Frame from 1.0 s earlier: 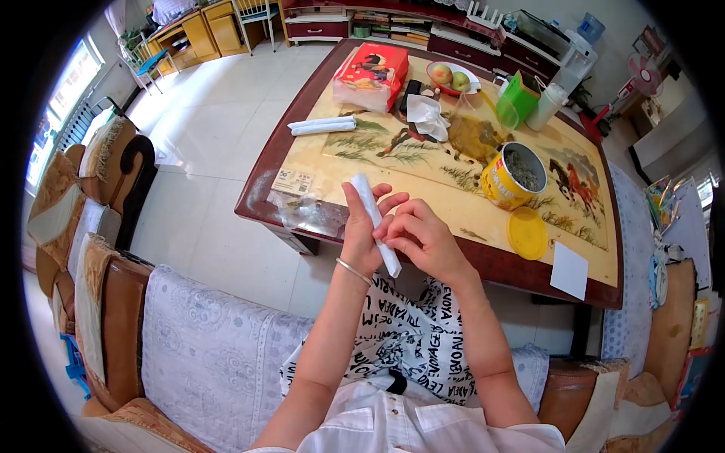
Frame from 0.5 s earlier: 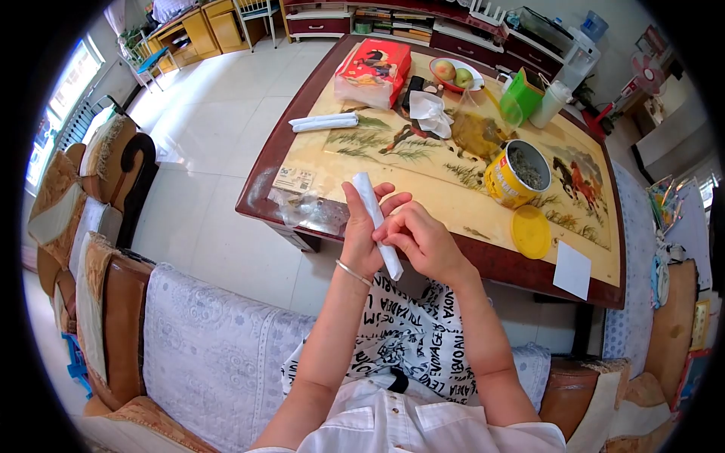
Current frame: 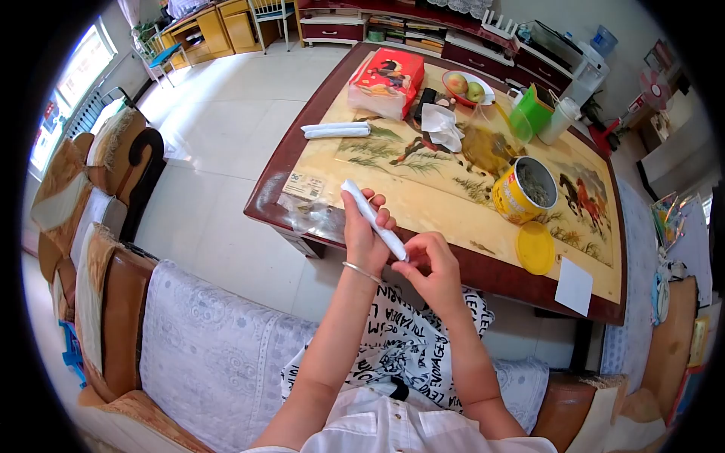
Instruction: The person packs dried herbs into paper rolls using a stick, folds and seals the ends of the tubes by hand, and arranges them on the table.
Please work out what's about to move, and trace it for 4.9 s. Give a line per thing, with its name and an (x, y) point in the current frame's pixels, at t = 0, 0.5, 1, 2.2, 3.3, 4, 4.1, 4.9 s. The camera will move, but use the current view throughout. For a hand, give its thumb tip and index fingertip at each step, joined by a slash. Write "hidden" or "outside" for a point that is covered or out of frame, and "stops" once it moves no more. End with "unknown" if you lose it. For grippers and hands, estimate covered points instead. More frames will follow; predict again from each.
white rolled paper tube: (375, 221) (354, 167) (336, 141) stops
white paper sheet: (574, 285) (574, 285) (574, 285) (574, 285) (571, 290) (412, 215) stops
crumpled white tissue: (442, 127) (442, 127) (442, 127) (442, 127) (442, 127) (442, 127) (442, 127) (423, 157)
left hand: (340, 192)/(370, 194) (312, 148)/(319, 149) (306, 140)/(302, 140) (418, 283)/(421, 280) (420, 288)/(434, 279) (403, 150)/(408, 158) (441, 143)/(433, 134) (421, 149)/(424, 137)
right hand: (397, 263)/(410, 247) (398, 174)/(396, 170) (365, 136)/(367, 136) (550, 299)/(573, 295) (575, 320)/(579, 310) (389, 232)/(392, 224) (392, 235)/(397, 227) (492, 232)/(492, 234)

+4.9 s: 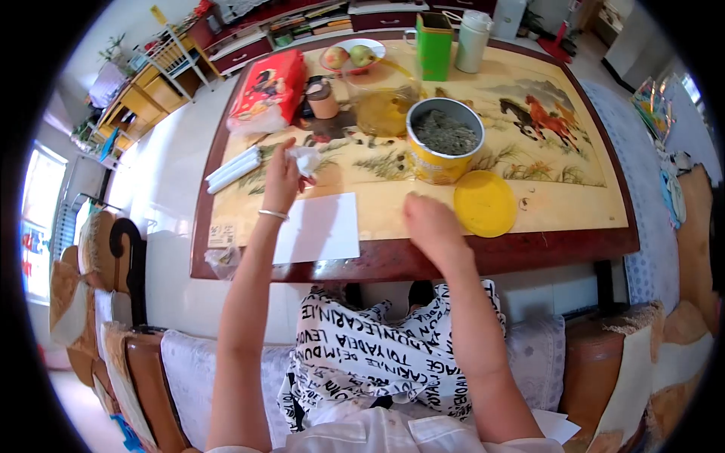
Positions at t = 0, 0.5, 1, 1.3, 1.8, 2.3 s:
crumpled white tissue: (304, 161) (334, 238) (307, 250) (299, 226) (290, 196) (274, 169)
left hand: (294, 155)/(296, 140) (319, 226)/(330, 219) (297, 240)/(313, 211) (305, 249)/(336, 228) (279, 202)/(283, 199) (299, 195)/(293, 194)
right hand: (410, 211)/(413, 213) (339, 237)/(336, 219) (307, 263)/(292, 243) (317, 241)/(303, 232) (328, 221)/(318, 205) (345, 223)/(342, 211)

